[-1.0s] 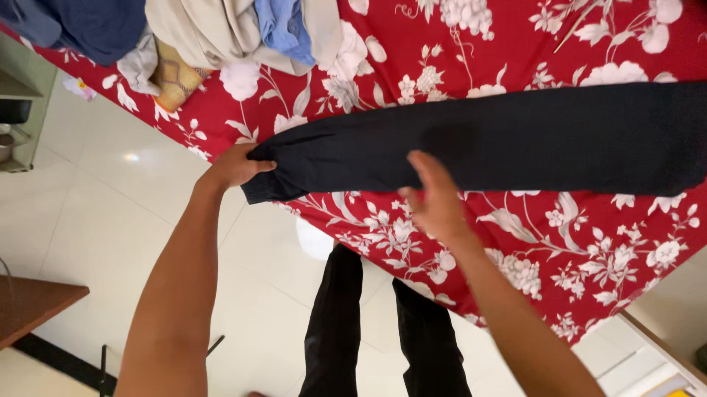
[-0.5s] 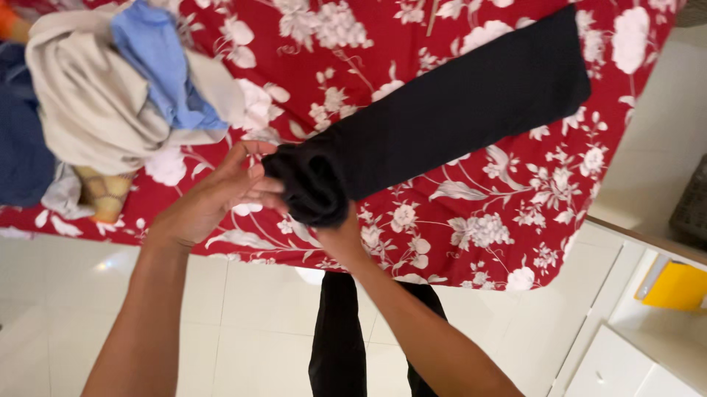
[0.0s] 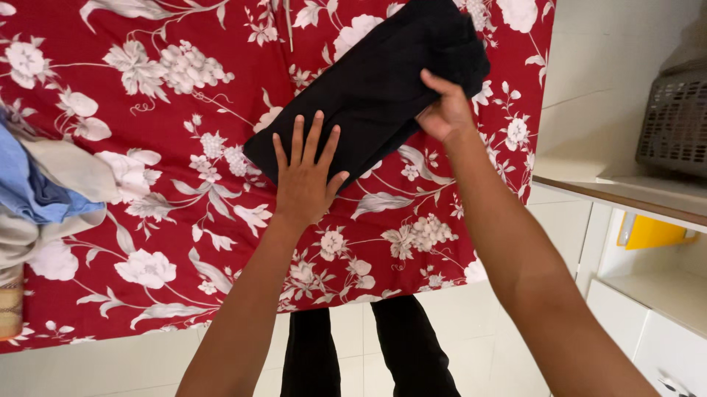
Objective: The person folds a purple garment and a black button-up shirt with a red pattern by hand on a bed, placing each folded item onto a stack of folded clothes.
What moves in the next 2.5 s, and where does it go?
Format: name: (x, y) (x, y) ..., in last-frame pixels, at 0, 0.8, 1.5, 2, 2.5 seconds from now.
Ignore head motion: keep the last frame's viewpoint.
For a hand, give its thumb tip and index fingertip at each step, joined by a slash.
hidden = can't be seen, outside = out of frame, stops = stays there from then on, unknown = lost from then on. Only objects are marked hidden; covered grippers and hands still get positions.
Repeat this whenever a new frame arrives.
black trousers: (370, 94) (379, 86) (351, 116) (326, 134) (333, 133)
left hand: (349, 170)/(336, 127) (305, 148)/(291, 143) (267, 169)/(242, 157) (258, 195)/(239, 196) (250, 202)/(250, 200)
right hand: (425, 72)/(411, 62) (457, 33)/(476, 1) (430, 78)/(441, 64) (388, 102)/(411, 66) (311, 173)/(317, 124)

